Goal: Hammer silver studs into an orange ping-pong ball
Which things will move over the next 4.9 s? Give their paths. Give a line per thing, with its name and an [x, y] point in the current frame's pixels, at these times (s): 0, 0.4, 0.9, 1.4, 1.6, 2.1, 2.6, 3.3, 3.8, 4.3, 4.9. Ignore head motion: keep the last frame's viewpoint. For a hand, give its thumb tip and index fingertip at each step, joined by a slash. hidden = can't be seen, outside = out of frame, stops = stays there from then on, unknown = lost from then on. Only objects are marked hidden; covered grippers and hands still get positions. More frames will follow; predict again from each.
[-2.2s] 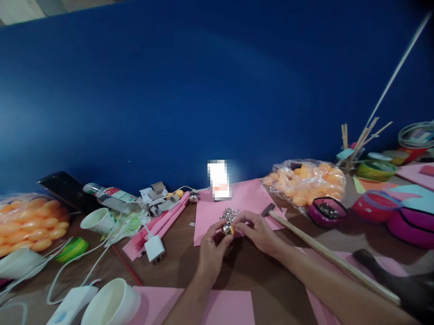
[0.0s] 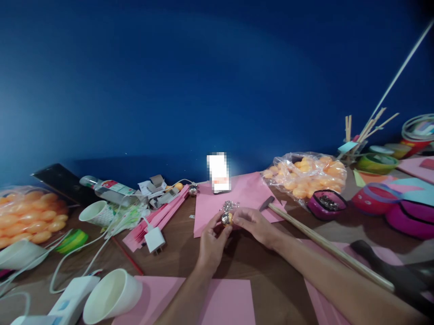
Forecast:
left hand: [231, 225]/[226, 209] [230, 226]/[225, 213] [228, 223]/[223, 210] [219, 219]/[217, 206] [224, 221]/[220, 207] [231, 225]/[225, 210] stops

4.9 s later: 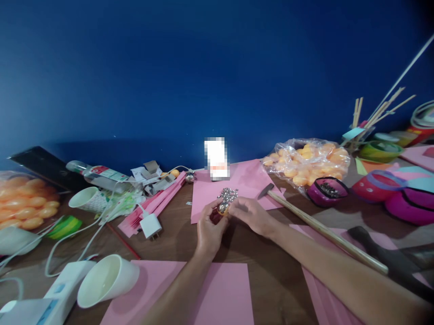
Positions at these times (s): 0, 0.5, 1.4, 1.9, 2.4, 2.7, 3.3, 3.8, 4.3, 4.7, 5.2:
left hand: [230, 215]/[221, 200] [230, 214]/[222, 200] [228, 215]/[221, 201] [229, 215]/[222, 202] [229, 215]/[223, 203] [230, 215]/[223, 203] [230, 215]/[223, 202] [225, 210]/[222, 200] [215, 206]/[213, 195] [219, 207]/[219, 197] [219, 208]/[218, 196]
right hand: [231, 209]/[231, 213] [231, 209]/[231, 212] [230, 210]/[232, 214] [231, 210]/[232, 213] [230, 211]/[233, 214] [230, 211]/[234, 212] [230, 209]/[233, 208] [231, 206]/[233, 205] [243, 197]/[239, 197] [237, 202]/[235, 203] [238, 202]/[237, 204]

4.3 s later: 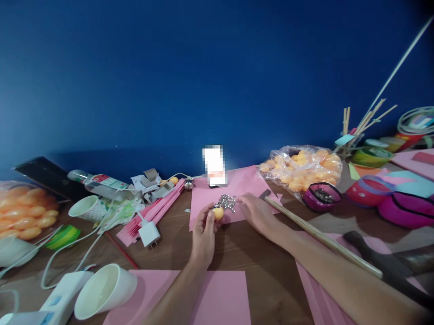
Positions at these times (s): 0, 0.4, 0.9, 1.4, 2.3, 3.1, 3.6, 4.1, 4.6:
left hand: [213, 212]/[211, 202] [217, 214]/[217, 203] [217, 215]/[216, 203] [216, 214]/[216, 203] [220, 215]/[219, 204] [223, 217]/[220, 204] stops
right hand: [240, 203]/[237, 204] [235, 209]/[232, 210] [236, 209]/[235, 211] [239, 207]/[237, 209] [231, 209]/[230, 208] [229, 214]/[228, 216] stops

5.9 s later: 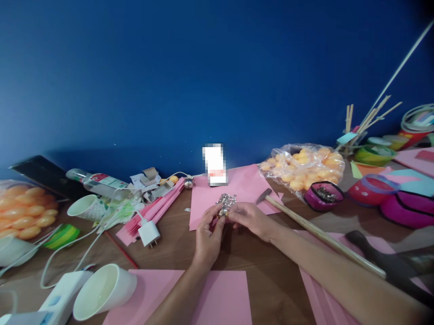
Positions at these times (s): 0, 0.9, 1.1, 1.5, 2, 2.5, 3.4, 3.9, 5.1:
right hand: [230, 214]/[231, 218] [231, 214]/[231, 217] [230, 214]/[231, 217] [230, 215]/[231, 212] [230, 215]/[227, 210] [230, 212]/[227, 209] [228, 219]/[223, 206] [231, 213]/[223, 204] [231, 212]/[222, 202]

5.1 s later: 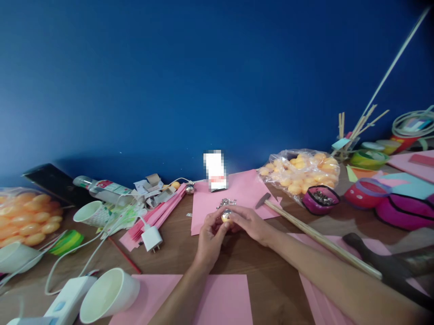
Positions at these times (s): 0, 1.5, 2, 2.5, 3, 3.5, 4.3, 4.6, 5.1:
orange ping-pong ball with silver studs: [227, 217] [220, 214] [220, 217] [221, 218] [221, 218] [219, 216] stops
small hammer with long pale wooden handle: [313, 234] [306, 229] [293, 244] [265, 254] [267, 253] [268, 253] [268, 253] [267, 255] [267, 248]
left hand: [227, 222]/[224, 208] [216, 218]/[214, 205] [223, 220]/[217, 205] [225, 221]/[221, 208] [224, 220]/[220, 208] [219, 219]/[213, 205] [221, 219]/[214, 205] [218, 218]/[215, 206] [215, 217]/[214, 206]
right hand: [231, 216]/[222, 207] [296, 223]/[290, 220] [279, 223]/[273, 228] [271, 263]/[249, 239] [270, 250]/[253, 226] [268, 244]/[255, 224] [267, 244]/[252, 222] [266, 247]/[251, 224] [266, 243]/[252, 222]

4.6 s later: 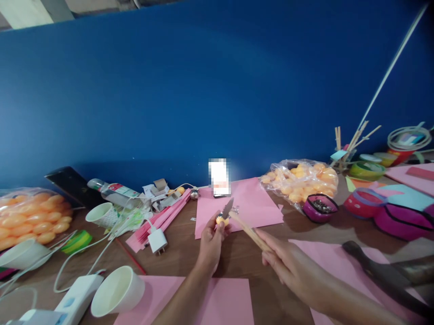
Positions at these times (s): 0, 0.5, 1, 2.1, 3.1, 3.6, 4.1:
small hammer with long pale wooden handle: [268, 251] [269, 246] [268, 247] [267, 243] stops
left hand: [222, 222]/[219, 211] [219, 221]/[218, 211] [217, 221]/[218, 211] [221, 222]/[218, 212] [224, 222]/[219, 214] [222, 221]/[219, 213] [218, 219]/[224, 218]

